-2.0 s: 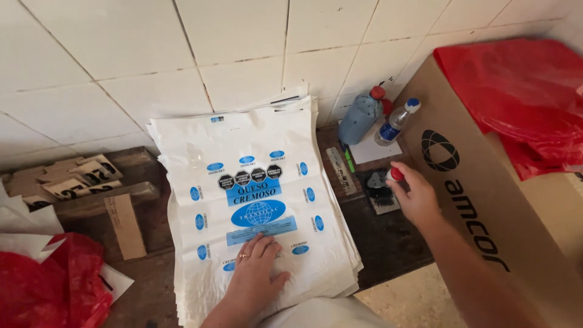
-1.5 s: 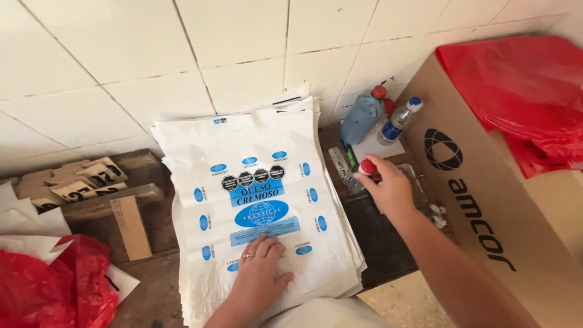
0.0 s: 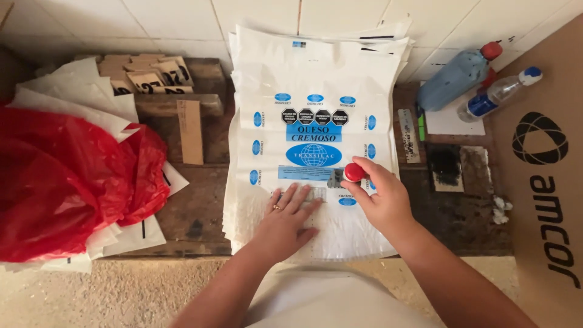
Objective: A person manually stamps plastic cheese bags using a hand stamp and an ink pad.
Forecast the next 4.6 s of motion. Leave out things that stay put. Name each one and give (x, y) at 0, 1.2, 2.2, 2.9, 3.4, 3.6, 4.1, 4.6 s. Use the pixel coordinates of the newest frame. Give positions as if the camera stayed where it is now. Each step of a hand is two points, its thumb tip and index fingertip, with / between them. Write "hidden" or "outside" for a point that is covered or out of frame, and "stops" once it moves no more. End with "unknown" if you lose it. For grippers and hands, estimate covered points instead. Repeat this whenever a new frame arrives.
hand stamp with red knob: (346, 175) (407, 170) (413, 166) (350, 188) (414, 175) (410, 199) (352, 181) (490, 142)
left hand: (315, 230)/(319, 202) (298, 200)/(298, 198) (303, 214)/(301, 212) (303, 220)/(314, 211) (303, 213)/(305, 210) (300, 202)/(304, 202) (307, 229)/(317, 224) (305, 225)/(309, 215)
right hand: (345, 183)/(355, 159) (436, 163)/(431, 159) (431, 168)/(442, 147) (345, 193)/(353, 170) (426, 170)/(443, 147) (427, 200)/(441, 170) (347, 185)/(353, 160) (501, 146)/(518, 124)

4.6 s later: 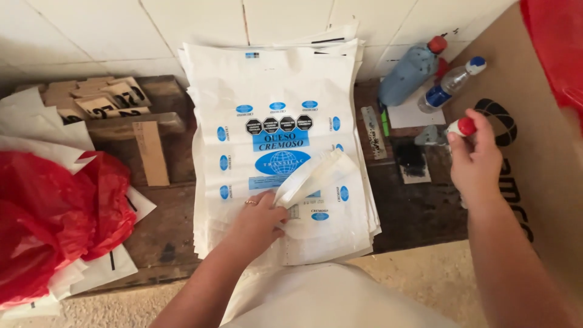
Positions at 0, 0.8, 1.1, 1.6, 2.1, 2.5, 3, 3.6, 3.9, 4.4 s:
hand stamp with red knob: (445, 133) (422, 139) (425, 145) (320, 198) (342, 183) (357, 191) (374, 188) (398, 195) (339, 215) (329, 194)
white printed plastic cheese bag: (281, 153) (281, 151) (279, 151) (277, 152) (277, 152) (277, 151) (275, 112) (270, 93) stops
white printed plastic cheese bag: hidden hidden hidden hidden hidden hidden (285, 205) (284, 205) (282, 147) (274, 152)
left hand: (280, 233)/(283, 223) (280, 232)/(283, 219) (280, 211)/(280, 210) (269, 201)/(268, 200) (267, 203)/(266, 199) (265, 203)/(266, 202) (250, 122)/(261, 105) (272, 224)/(270, 223) (238, 139)/(232, 132) (256, 249)/(256, 236)
right hand: (454, 136)/(467, 113) (430, 141)/(438, 120) (444, 146)/(456, 124) (318, 209)/(322, 182) (352, 181)/(364, 156) (377, 182)/(376, 166) (399, 178)/(394, 162) (429, 188)/(421, 171) (346, 222)/(350, 192) (338, 197)/(347, 170)

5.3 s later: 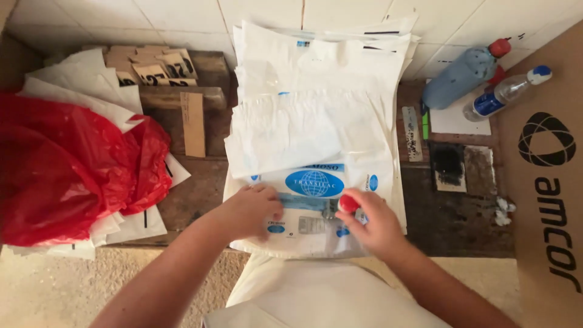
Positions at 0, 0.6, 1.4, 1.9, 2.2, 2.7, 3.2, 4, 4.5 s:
hand stamp with red knob: (340, 207) (448, 204) (483, 219) (485, 220) (410, 216) (380, 187) (341, 212) (521, 177) (466, 152)
white printed plastic cheese bag: (312, 200) (313, 199) (314, 199) (314, 193) (312, 163) (309, 142) stops
left hand: (265, 241)/(275, 220) (246, 255)/(278, 222) (267, 204)/(262, 206) (278, 200)/(274, 190) (277, 153)/(268, 142) (334, 248)/(344, 220) (325, 257)/(338, 229) (286, 255)/(303, 231) (285, 214)/(282, 218)
right hand: (338, 214)/(342, 193) (474, 214)/(485, 188) (519, 225)/(523, 201) (521, 229)/(531, 205) (427, 222)/(437, 195) (394, 194)/(409, 169) (338, 222)/(347, 203) (540, 182)/(574, 167) (473, 153)/(492, 133)

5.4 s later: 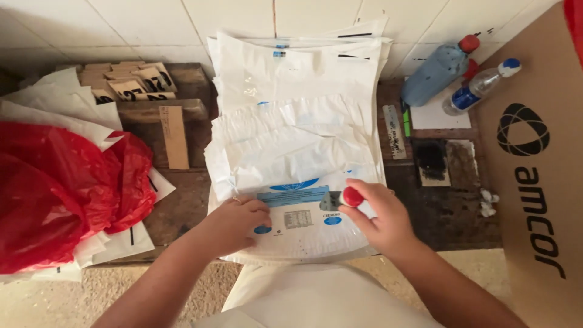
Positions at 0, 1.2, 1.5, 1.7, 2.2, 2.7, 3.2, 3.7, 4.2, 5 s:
hand stamp with red knob: (341, 200) (333, 210) (332, 197) (349, 192) (373, 194) (382, 226) (327, 208) (388, 185) (327, 211) (350, 220)
white printed plastic cheese bag: (296, 214) (294, 191) (296, 187) (295, 191) (298, 190) (303, 183) (300, 152) (291, 155) hidden hidden
left hand: (254, 244)/(265, 225) (255, 201)/(257, 197) (271, 235)/(274, 228) (273, 254)/(285, 245) (277, 235)/(283, 220) (278, 210)/(274, 215) (249, 138)/(243, 115) (273, 223)/(271, 219) (264, 141)/(255, 131) (267, 173)/(260, 185)
right hand: (342, 208)/(348, 183) (334, 219)/(340, 198) (334, 203)/(340, 180) (362, 191)/(368, 168) (394, 188)/(398, 169) (396, 233)/(403, 204) (326, 214)/(329, 193) (401, 184)/(413, 159) (327, 218)/(330, 197) (357, 229)/(363, 201)

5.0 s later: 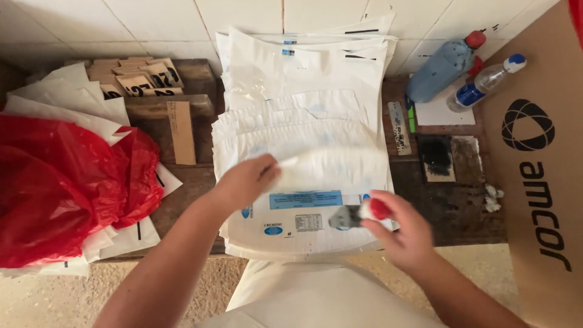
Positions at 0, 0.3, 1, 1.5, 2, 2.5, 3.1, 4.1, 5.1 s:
hand stamp with red knob: (358, 214) (334, 199) (457, 140) (452, 138) (360, 202) (362, 185) (339, 218) (397, 217) (411, 185)
white printed plastic cheese bag: (305, 214) (305, 214) (308, 203) (305, 151) (302, 152) (302, 152) hidden hidden hidden
white printed plastic cheese bag: hidden hidden hidden (308, 206) (308, 206) (307, 207) (313, 156) (304, 151) hidden
white printed plastic cheese bag: hidden hidden hidden hidden hidden hidden hidden (303, 218) (303, 204)
left hand: (275, 168)/(268, 180) (300, 183)/(303, 175) (274, 214)/(273, 218) (279, 160)/(259, 132) (285, 231)/(294, 213) (279, 231)/(281, 218) (263, 158)/(263, 168) (280, 195)/(282, 196) (285, 221)/(285, 222)
right hand: (365, 224)/(371, 196) (334, 206)/(335, 187) (468, 142)/(479, 119) (460, 140)/(470, 120) (365, 212)/(369, 189) (371, 192)/(382, 167) (343, 230)/(348, 205) (410, 216)/(421, 186) (434, 187)/(441, 160)

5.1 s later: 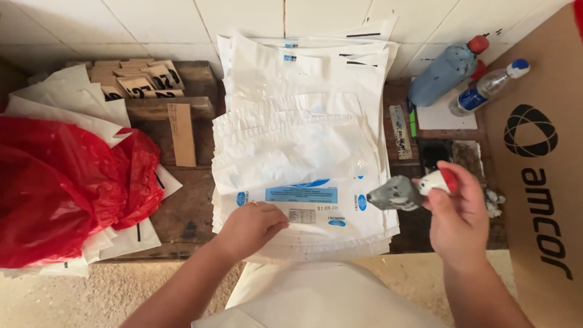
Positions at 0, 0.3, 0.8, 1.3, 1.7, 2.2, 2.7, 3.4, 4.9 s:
hand stamp with red knob: (411, 190) (414, 209) (332, 201) (388, 174) (391, 205) (337, 186) (462, 145) (457, 137) (330, 195)
white printed plastic cheese bag: (302, 208) (306, 199) (312, 160) (299, 158) hidden hidden hidden hidden hidden
white printed plastic cheese bag: hidden hidden hidden hidden hidden (302, 210) (305, 200) (313, 153) hidden
left hand: (284, 224)/(284, 226) (282, 200)/(278, 200) (270, 155)/(266, 148) (290, 228)/(293, 215) (286, 187)/(285, 197) (303, 221)/(312, 213) (282, 212)/(281, 213) (276, 163)/(279, 149) (261, 152)/(255, 145)
right hand: (434, 193)/(442, 167) (435, 216)/(443, 188) (331, 209)/(335, 187) (406, 172)/(414, 150) (408, 210)/(413, 184) (335, 191)/(337, 168) (473, 146)/(484, 125) (465, 136)/(478, 117) (331, 204)/(334, 182)

